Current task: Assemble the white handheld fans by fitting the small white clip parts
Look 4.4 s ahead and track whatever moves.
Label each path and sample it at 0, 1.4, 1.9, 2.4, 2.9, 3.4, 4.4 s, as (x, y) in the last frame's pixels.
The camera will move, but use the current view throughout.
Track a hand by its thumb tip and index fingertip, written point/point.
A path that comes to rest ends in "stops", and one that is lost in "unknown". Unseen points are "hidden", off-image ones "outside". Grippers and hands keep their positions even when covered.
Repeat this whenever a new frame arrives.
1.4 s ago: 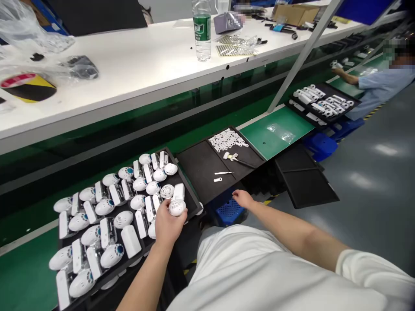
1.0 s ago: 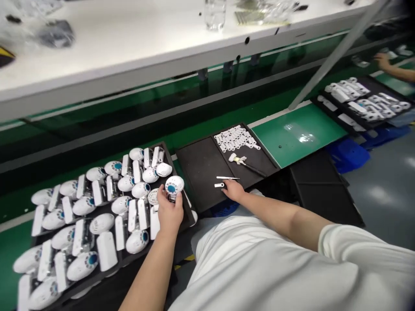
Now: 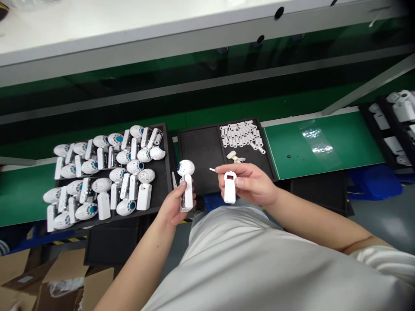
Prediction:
white handheld fan: (187, 181) (201, 164) (204, 163) (205, 163) (206, 166) (199, 166) (212, 173)
small white clip part: (230, 187) (215, 184) (227, 189) (227, 186) (214, 187) (202, 173) (217, 183)
white padded hammer with black handle: (239, 161) (239, 161) (239, 161) (239, 161) (239, 161) (240, 163) (232, 190)
left hand: (191, 184)/(191, 183) (223, 199)/(196, 162) (231, 208)/(201, 162) (233, 212)/(206, 166) (223, 198)/(204, 164) (209, 185)/(203, 170) (224, 191)/(213, 176)
right hand: (236, 185)/(219, 172) (212, 191)/(217, 176) (231, 189)/(226, 175) (228, 184)/(226, 178) (213, 192)/(212, 178) (240, 171)/(245, 163) (241, 195)/(239, 199)

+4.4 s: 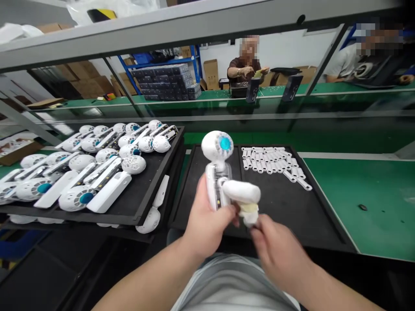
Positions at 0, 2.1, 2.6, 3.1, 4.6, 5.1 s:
white handheld fan: (218, 166) (241, 125) stops
white handheld fan: (118, 183) (118, 183) (125, 176) (161, 168) (232, 171) (237, 170)
small white clip part: hidden (293, 188) (289, 192) hidden (236, 182) (240, 182)
white padded hammer with black handle: (250, 216) (274, 199) (274, 199) (274, 199) (257, 201) (308, 224)
right hand: (272, 230)/(267, 245) (298, 191)/(296, 188) (293, 194)/(293, 191) unknown

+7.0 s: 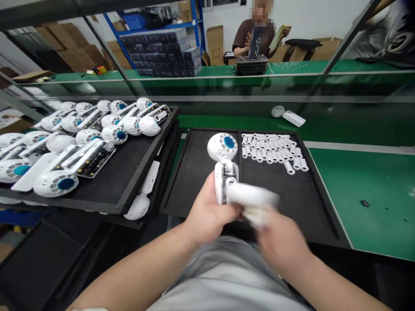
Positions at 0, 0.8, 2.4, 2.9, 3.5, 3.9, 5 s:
white handheld fan: (224, 168) (223, 167) (311, 85) stops
white handheld fan: (153, 122) (153, 122) (153, 122) (140, 112) (165, 134) (202, 150) (215, 107)
small white clip part: hidden hidden (285, 178) (282, 181) (277, 185) (270, 190) (266, 196)
white padded hammer with black handle: (259, 218) (248, 218) (284, 200) stops
left hand: (242, 206)/(228, 182) (219, 178)/(224, 177) (140, 106)/(121, 89) (147, 119)/(136, 111) (175, 134)/(166, 124) (208, 148)/(201, 142) (205, 104)/(200, 106)
right hand: (262, 221)/(259, 229) (259, 227)/(257, 234) (285, 178)/(285, 180) unknown

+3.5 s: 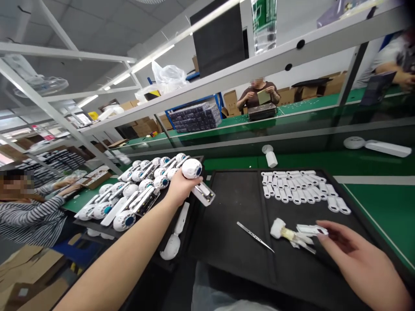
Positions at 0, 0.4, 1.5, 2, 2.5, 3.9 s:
white handheld fan: (198, 181) (221, 192) (232, 156) (276, 140) stops
white handheld fan: (177, 169) (177, 169) (177, 169) (182, 166) (184, 165) (252, 210)
small white clip part: (312, 230) (305, 236) (305, 245) (302, 240) (304, 240) (256, 232)
left hand: (204, 178)/(198, 170) (228, 189)/(224, 184) (226, 151)/(223, 153) (182, 176)/(175, 171) (191, 177)/(186, 172) (265, 250)/(247, 210)
right hand: (317, 235)/(316, 227) (310, 238)/(308, 231) (311, 248)/(310, 241) (309, 242)/(302, 236) (311, 240)/(306, 233) (258, 231)/(257, 220)

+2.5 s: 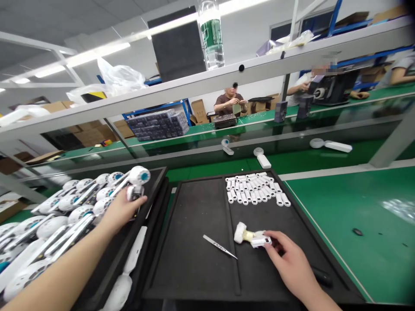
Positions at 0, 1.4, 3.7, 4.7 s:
white handheld fan: (137, 185) (212, 225) hidden (188, 231)
small white clip part: (261, 242) (219, 248) hidden (203, 241)
white padded hammer with black handle: (272, 247) (272, 247) (235, 202) (238, 264)
left hand: (147, 197)/(141, 192) (227, 266)/(210, 225) unknown
right hand: (266, 240)/(263, 234) (220, 247)/(220, 234) (235, 211)/(236, 219) (238, 272)/(239, 285)

